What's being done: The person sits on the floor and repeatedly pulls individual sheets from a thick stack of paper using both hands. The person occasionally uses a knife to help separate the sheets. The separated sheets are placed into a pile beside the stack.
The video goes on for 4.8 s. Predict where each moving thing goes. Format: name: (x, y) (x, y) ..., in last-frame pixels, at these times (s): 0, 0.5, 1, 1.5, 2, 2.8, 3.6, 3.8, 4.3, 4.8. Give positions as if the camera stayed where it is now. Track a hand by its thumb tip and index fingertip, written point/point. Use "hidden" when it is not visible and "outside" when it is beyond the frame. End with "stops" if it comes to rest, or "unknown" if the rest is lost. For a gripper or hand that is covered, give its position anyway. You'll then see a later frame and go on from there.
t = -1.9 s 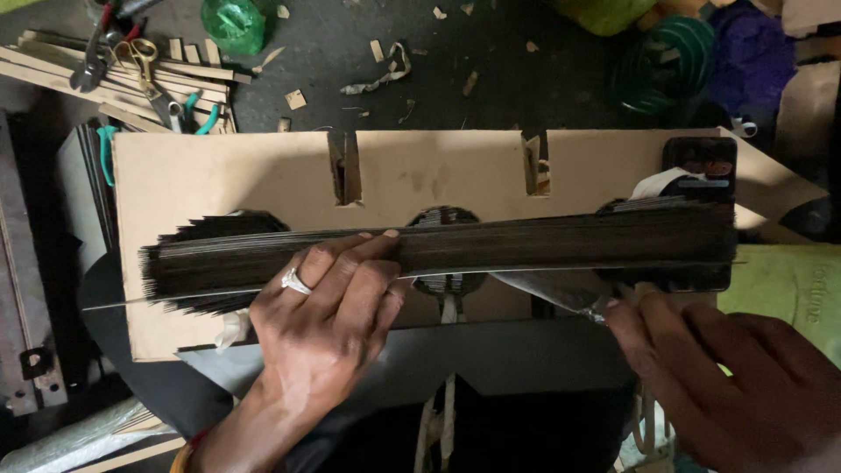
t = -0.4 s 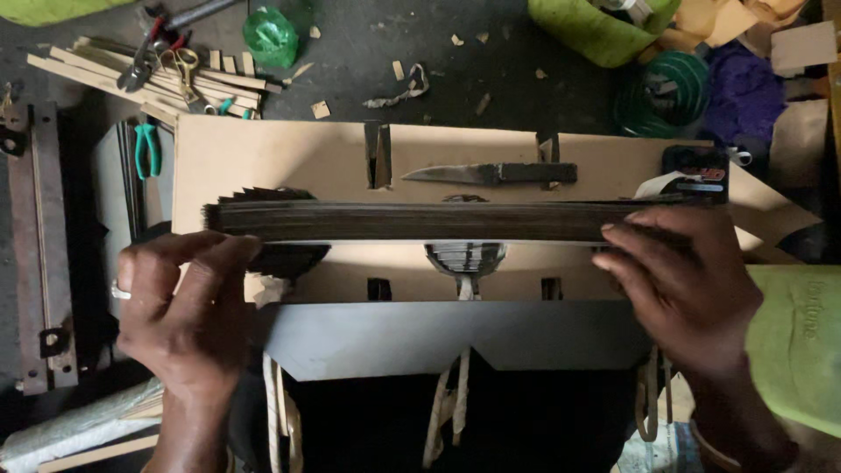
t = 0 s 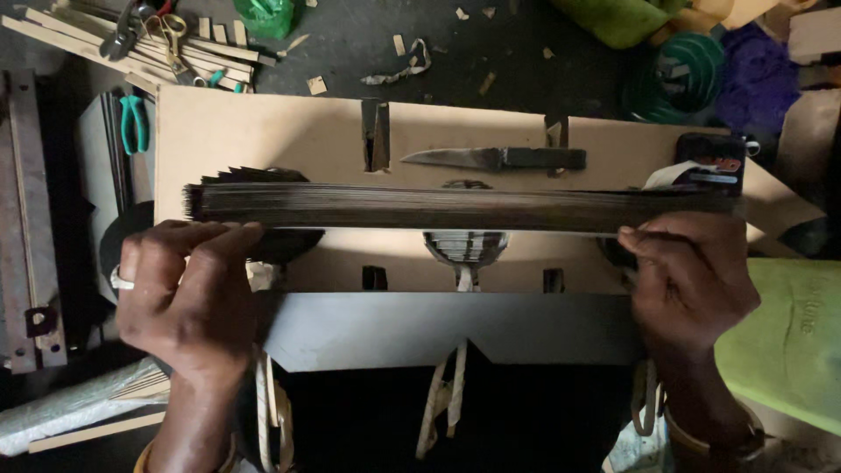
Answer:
thin gray notched sheet: (440, 230) (441, 234) (444, 235) (461, 226) (461, 226) hidden hidden hidden hidden hidden
thin gray notched sheet: (463, 323) (463, 323) (463, 323) (463, 323) (461, 316) (482, 339) (536, 256) (539, 257) (467, 240) (461, 250)
left hand: (239, 235)/(251, 230) (254, 239)/(263, 231) (261, 244)/(266, 224) (410, 311)/(378, 250) (437, 365)/(426, 283) (371, 344)/(395, 317) (484, 256)/(533, 222) (490, 257)/(539, 223) (424, 257)/(445, 228) (421, 264)/(433, 245)
right hand: (630, 230)/(634, 251) (623, 229)/(628, 258) (620, 237)/(620, 258) (540, 302)/(568, 262) (490, 348)/(512, 284) (608, 362)/(601, 325) (799, 243)/(778, 234) (790, 241)/(771, 233) (743, 261)/(736, 243) (730, 267)/(724, 244)

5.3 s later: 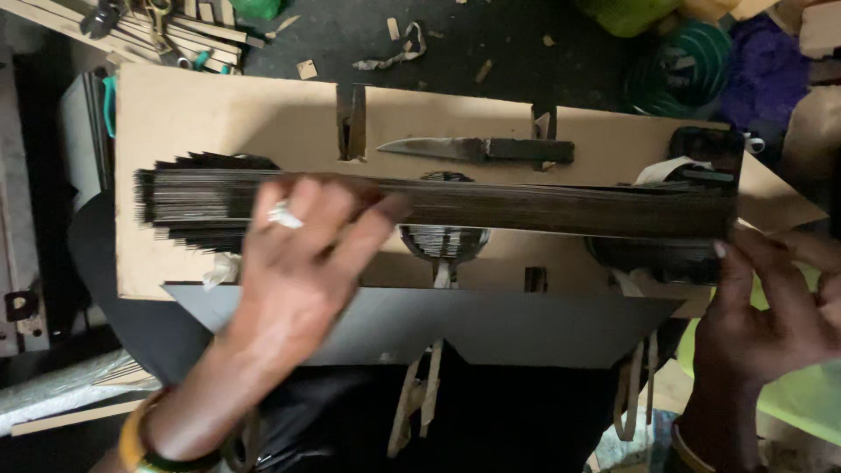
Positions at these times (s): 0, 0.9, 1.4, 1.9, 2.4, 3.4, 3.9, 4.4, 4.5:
thin gray notched sheet: (440, 318) (440, 318) (440, 318) (440, 318) (440, 318) (441, 303) (433, 306) (440, 254) (445, 250)
left hand: (367, 234)/(390, 198) (275, 229)/(279, 216) (266, 224)/(279, 222) (256, 225)/(276, 214) (371, 286)/(352, 226) (415, 351)/(400, 280) (216, 294)/(237, 258) (142, 216)/(136, 218) (143, 214)/(136, 217)
right hand: (728, 259)/(730, 244) (675, 243)/(672, 256) (665, 242)/(662, 252) (664, 242)/(657, 246) (567, 294)/(584, 255) (459, 354)/(484, 285) (531, 319)/(554, 285) (528, 292)/(537, 267) (528, 286)/(535, 263)

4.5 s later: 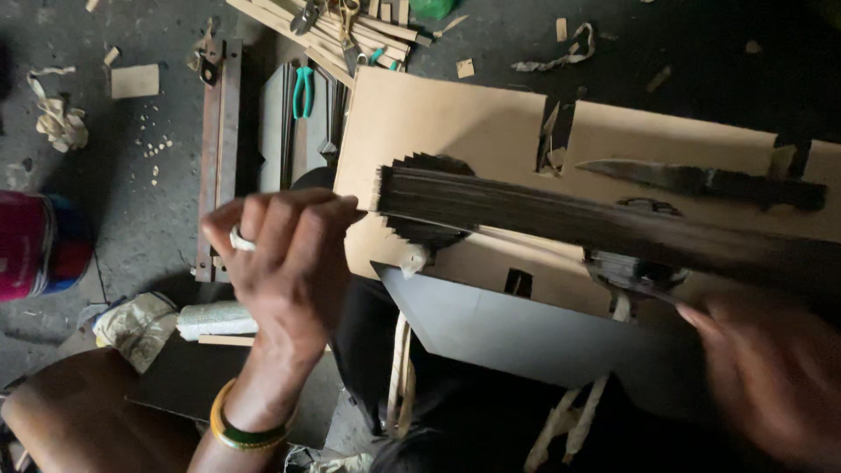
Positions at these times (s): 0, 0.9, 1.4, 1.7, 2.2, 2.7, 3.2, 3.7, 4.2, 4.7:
thin gray notched sheet: (607, 273) (651, 259) (623, 251) (613, 245) (621, 253) (622, 252) (603, 248) (604, 249) (604, 248) (620, 242)
left hand: (355, 202)/(355, 205) (369, 231)/(368, 214) (442, 236)/(451, 216) (442, 229)/(452, 212) (444, 229)/(454, 217) (424, 220)/(427, 213) (428, 243)/(440, 210) (434, 238)/(446, 213) (432, 221)/(442, 222) (475, 281)/(480, 257)
right hand: (692, 328)/(707, 304) (716, 277)/(754, 273) (740, 274)/(752, 282) (755, 269)/(765, 290) (737, 278)/(760, 295) (773, 289)/(768, 283) (770, 278)/(768, 287) (776, 277)/(772, 291) (758, 280)/(755, 278) (719, 322)/(734, 294)

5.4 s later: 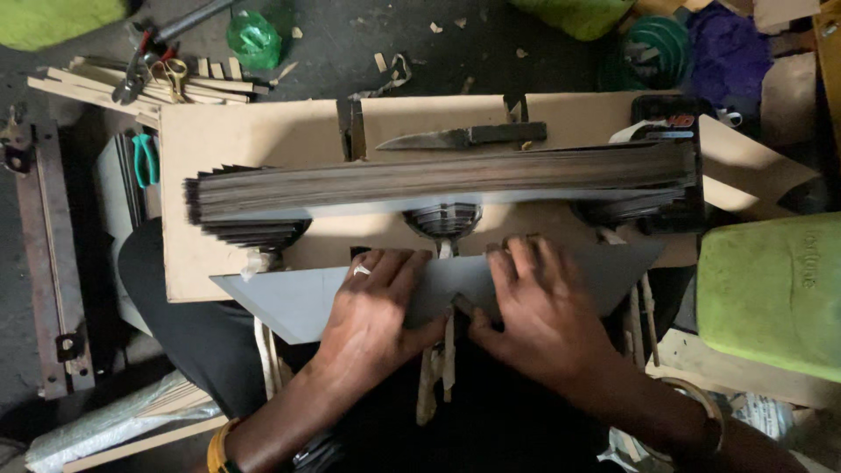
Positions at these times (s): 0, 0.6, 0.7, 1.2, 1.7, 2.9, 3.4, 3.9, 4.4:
thin gray notched sheet: (451, 279) (465, 290) (465, 281) (488, 219) (502, 221) (484, 241) (481, 259) (482, 252) (483, 249)
left hand: (441, 321)/(421, 252) (388, 310)/(406, 275) (386, 315)/(406, 279) (451, 248)/(468, 212) (464, 246)/(489, 211) (447, 265)/(468, 222) (453, 279)/(466, 239) (455, 261)/(472, 223) (456, 261)/(472, 222)
right hand: (480, 320)/(498, 255) (630, 299)/(613, 271) (667, 277)/(650, 259) (767, 167)/(747, 168) (759, 168)/(742, 169) (712, 213)/(738, 192) (693, 211)/(715, 197) (688, 214)/(708, 206) (688, 214)/(710, 203)

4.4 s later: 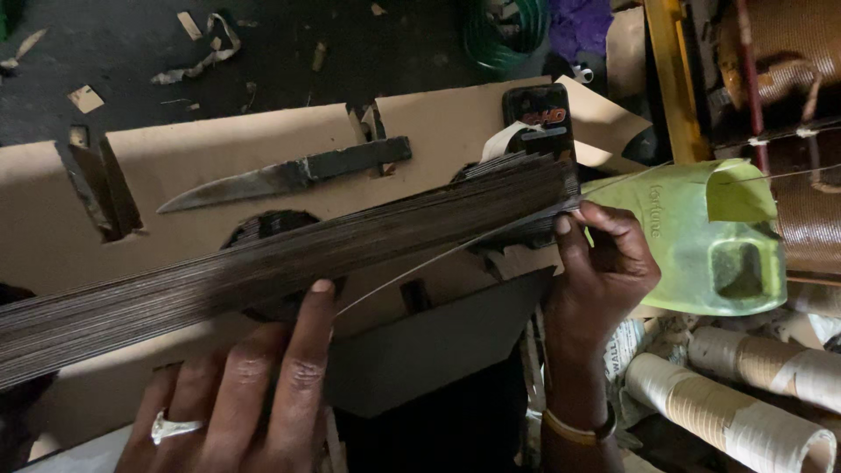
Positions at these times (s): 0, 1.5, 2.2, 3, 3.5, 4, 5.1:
thin gray notched sheet: (342, 311) (383, 285) (334, 296) (278, 299) stops
left hand: (303, 352)/(315, 295) (324, 319)/(355, 269) (281, 330)/(300, 280) (186, 359)/(182, 331) (188, 361)/(181, 358) (178, 366)/(178, 350) (189, 365)/(182, 357)
right hand: (562, 222)/(581, 212) (555, 222)/(575, 207) (624, 183)/(630, 187) (598, 212)/(588, 208) (594, 207)/(582, 204) stops

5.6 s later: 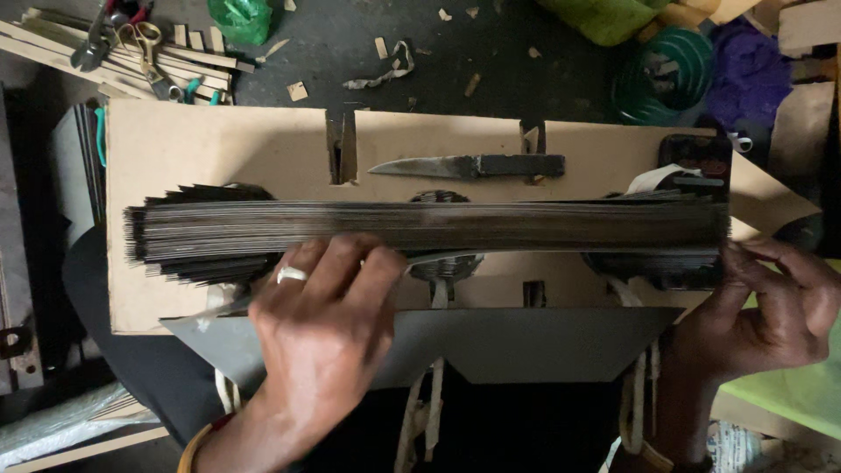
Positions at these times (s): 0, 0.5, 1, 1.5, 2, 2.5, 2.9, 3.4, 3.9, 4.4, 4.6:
thin gray notched sheet: (436, 256) (439, 253) (444, 243) (444, 245) (441, 246) (443, 247) (443, 241) (440, 230) stops
thin gray notched sheet: (438, 336) (438, 336) (438, 336) (438, 336) (438, 336) (438, 336) (438, 336) (440, 314) stops
left hand: (373, 277)/(388, 264) (376, 282)/(388, 262) (291, 284)/(321, 235) (259, 271)/(273, 242) (235, 268)/(258, 250) (243, 271)/(261, 252) (252, 262)/(266, 244) (411, 366)/(396, 284) (409, 376)/(398, 293) (409, 377)/(400, 292) (413, 377)/(386, 290)
right hand: (741, 260)/(725, 260) (740, 258)/(723, 259) (703, 259)/(694, 259) (688, 259)/(679, 266) (664, 252)/(662, 264) (659, 246)/(655, 262) (660, 244)/(653, 256) (467, 377)/(496, 298) (461, 364)/(483, 294) (462, 365)/(481, 292) (461, 372)/(489, 302)

